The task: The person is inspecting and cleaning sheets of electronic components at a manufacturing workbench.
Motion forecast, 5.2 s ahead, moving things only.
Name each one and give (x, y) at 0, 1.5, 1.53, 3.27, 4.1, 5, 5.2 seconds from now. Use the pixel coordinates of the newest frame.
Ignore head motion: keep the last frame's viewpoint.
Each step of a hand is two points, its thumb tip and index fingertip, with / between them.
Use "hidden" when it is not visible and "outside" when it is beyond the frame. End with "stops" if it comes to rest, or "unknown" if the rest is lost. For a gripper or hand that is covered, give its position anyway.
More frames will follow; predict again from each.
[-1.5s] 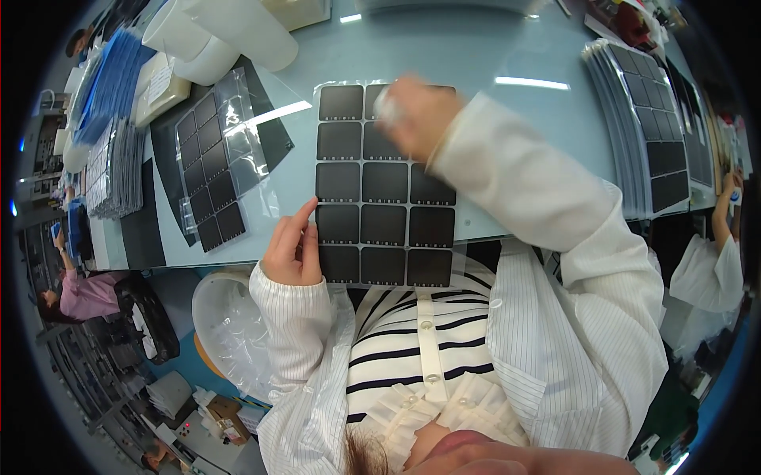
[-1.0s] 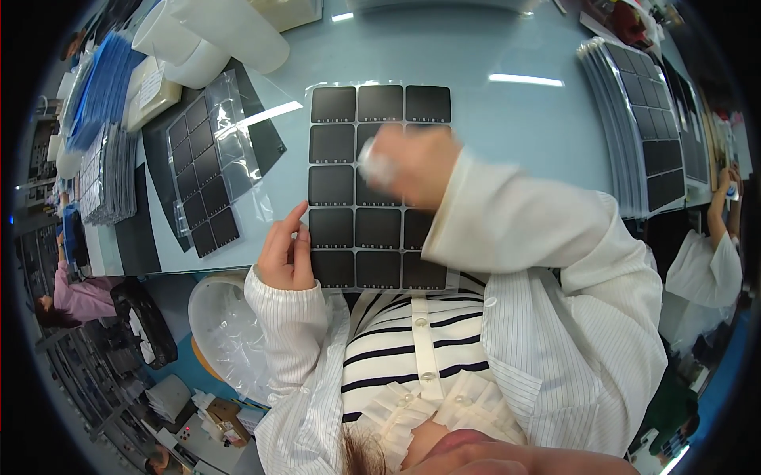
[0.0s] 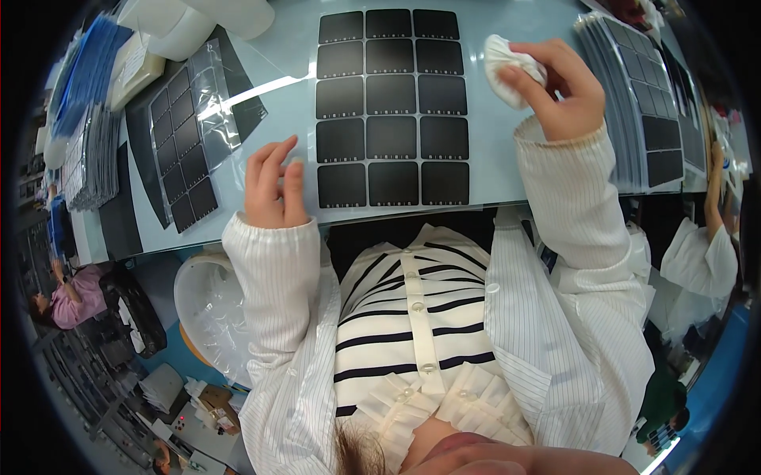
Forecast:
white wiping cloth: (511, 71) (420, 121) (409, 153) (353, 138) (372, 157) (404, 128) (359, 112)
left hand: (296, 163)/(293, 142) (296, 167)/(292, 152) (296, 169)/(292, 153) (284, 188)/(281, 163) (290, 188)/(293, 168) (293, 186)/(297, 168) (293, 183)/(298, 165)
right hand: (508, 71)/(514, 53) (438, 111)/(449, 95) (420, 152)/(429, 131) (353, 152)/(364, 125) (371, 166)/(368, 146) (413, 133)/(405, 126) (372, 122)/(361, 112)

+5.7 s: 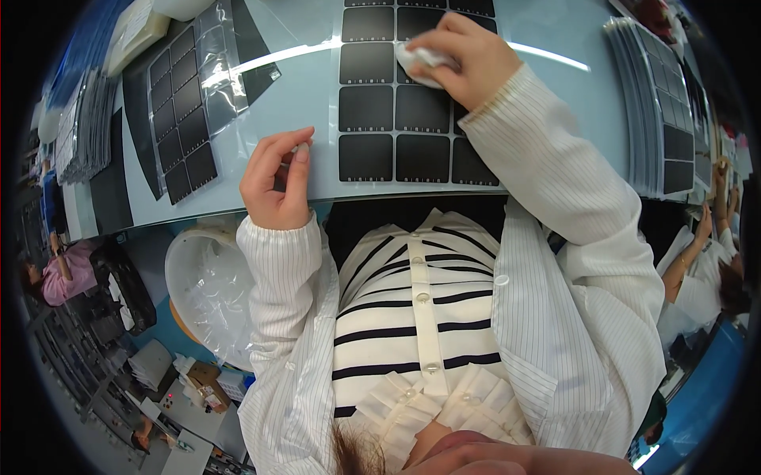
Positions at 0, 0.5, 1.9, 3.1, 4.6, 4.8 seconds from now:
clear sheet of black panels: (424, 64) (424, 64) (416, 66) (424, 122) (409, 108) (408, 111)
white wiping cloth: (423, 63) (445, 36) (567, 53) stops
left hand: (303, 150)/(308, 133) (299, 145)/(305, 132) (334, 118)/(321, 108) (306, 208)/(301, 165) (331, 179)/(315, 144) (326, 174)/(310, 136)
right hand: (421, 72)/(420, 50) (417, 55)/(423, 37) (540, 113)/(526, 91) (555, 144)/(556, 126) (516, 126)/(515, 114) (505, 128)/(505, 117)

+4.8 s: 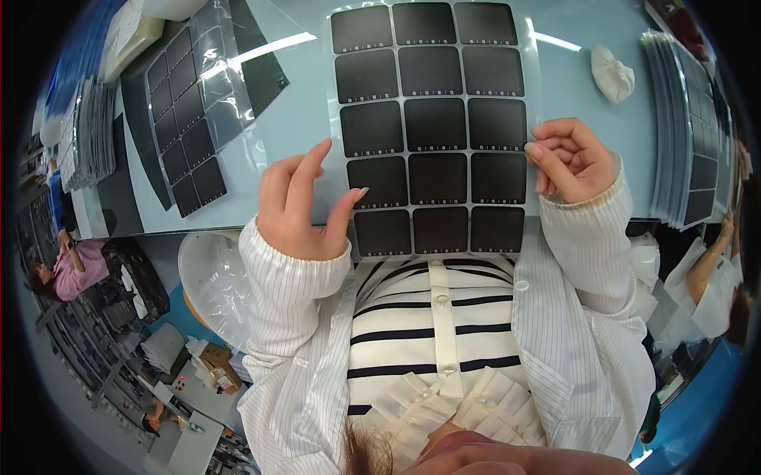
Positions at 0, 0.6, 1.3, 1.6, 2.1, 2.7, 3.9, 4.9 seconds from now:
clear sheet of black panels: (435, 125) (429, 128) (427, 132) (426, 133) (422, 133) (421, 134) (421, 134) (427, 125)
left hand: (344, 190)/(326, 151) (367, 197)/(380, 181) (370, 194)/(383, 181) (367, 199)/(381, 182) (365, 199)/(379, 184) (364, 197)/(379, 183) (362, 197)/(378, 181) (352, 209)/(368, 196)
right hand: (537, 149)/(537, 136) (532, 153)/(535, 137) (532, 156)/(534, 139) (532, 156)/(535, 139) (531, 157)/(535, 138) (528, 157)/(535, 142) (529, 157)/(536, 142) (553, 155)/(568, 123)

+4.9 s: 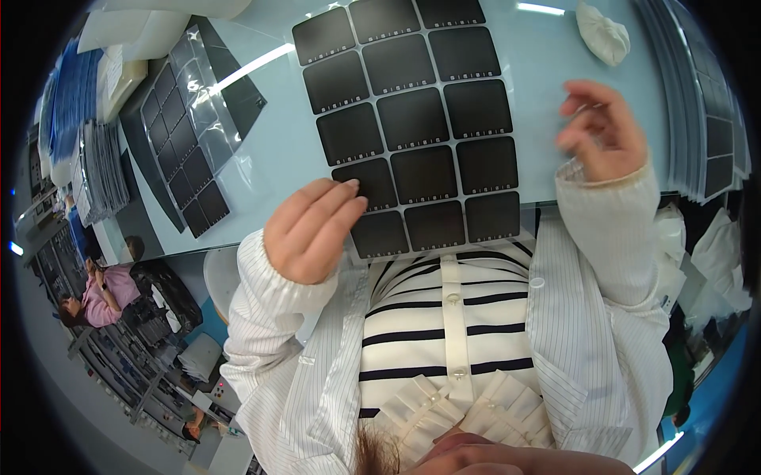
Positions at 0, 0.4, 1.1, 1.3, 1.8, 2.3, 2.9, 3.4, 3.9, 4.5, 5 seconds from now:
clear sheet of black panels: (413, 118) (416, 110) (418, 109) (415, 115) (419, 113) (421, 108) (423, 98) (423, 103) (421, 108) (560, 86) (695, 92)
white wiping cloth: (603, 34) (595, 21) (412, 79) (373, 141) (416, 163) (383, 159) (341, 156) (638, 85) stops
left hand: (344, 212)/(356, 199) (341, 246)/(340, 249) (352, 220)/(363, 241) (352, 221)/(362, 246) (352, 222)/(361, 251) (353, 219)/(362, 247) (352, 213)/(363, 240) (345, 221)/(368, 238) (341, 230)/(368, 245) (329, 215)/(358, 232) (363, 140)/(376, 163)
right hand: (549, 133)/(562, 94) (597, 20)/(606, 5) (408, 103)/(405, 83) (398, 150)/(390, 129) (435, 151)/(416, 153) (402, 151)/(388, 152) (363, 151)/(344, 149) (634, 89)/(642, 68) (522, 291)/(511, 256) (669, 202)/(655, 201) (726, 188)/(717, 197)

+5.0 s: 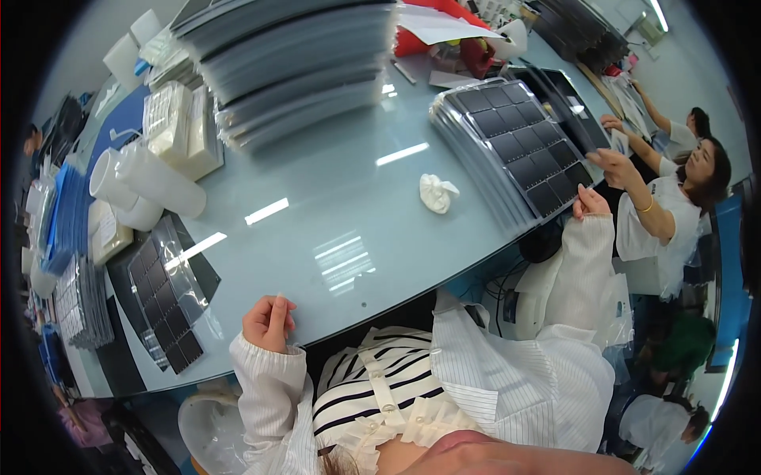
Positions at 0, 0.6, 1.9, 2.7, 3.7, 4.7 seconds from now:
clear sheet of black panels: hidden hidden (308, 277) (313, 312) (333, 312) (302, 327)
left hand: (280, 297)/(292, 311) (282, 296)/(293, 308) (206, 292)/(258, 260) (239, 326)/(221, 301) (268, 329)/(221, 294) (241, 334)/(195, 306)
right hand: (582, 183)/(580, 197) (582, 146)/(582, 165) (352, 239)/(337, 234) (388, 241)/(382, 250) (417, 244)/(411, 250) (388, 264)/(386, 271)

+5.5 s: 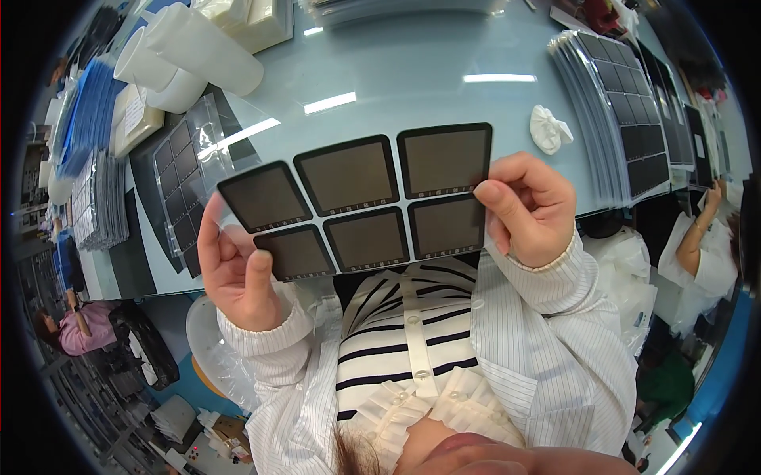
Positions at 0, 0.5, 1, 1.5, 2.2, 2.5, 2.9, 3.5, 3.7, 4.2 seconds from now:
clear sheet of black panels: (370, 252) (389, 233) (391, 241) (415, 247) (392, 273) (404, 271) (433, 266) (443, 257) (457, 230) (440, 198)
left hand: (267, 248)/(219, 198) (300, 253)/(305, 256) (298, 259)/(300, 269) (321, 272)/(320, 273) (306, 289)/(300, 291) (317, 296)/(315, 288) (346, 296)/(344, 280) (359, 295)/(351, 283) (366, 301)/(356, 284) (343, 283)/(335, 288)
right hand: (485, 187)/(485, 190) (528, 139)/(521, 118) (528, 145)/(525, 124) (554, 145)/(551, 129) (530, 182)/(529, 168) (537, 172)/(533, 163) (565, 158)/(561, 140) (567, 150)/(563, 122) (589, 124)/(587, 100) (602, 98)/(600, 69)

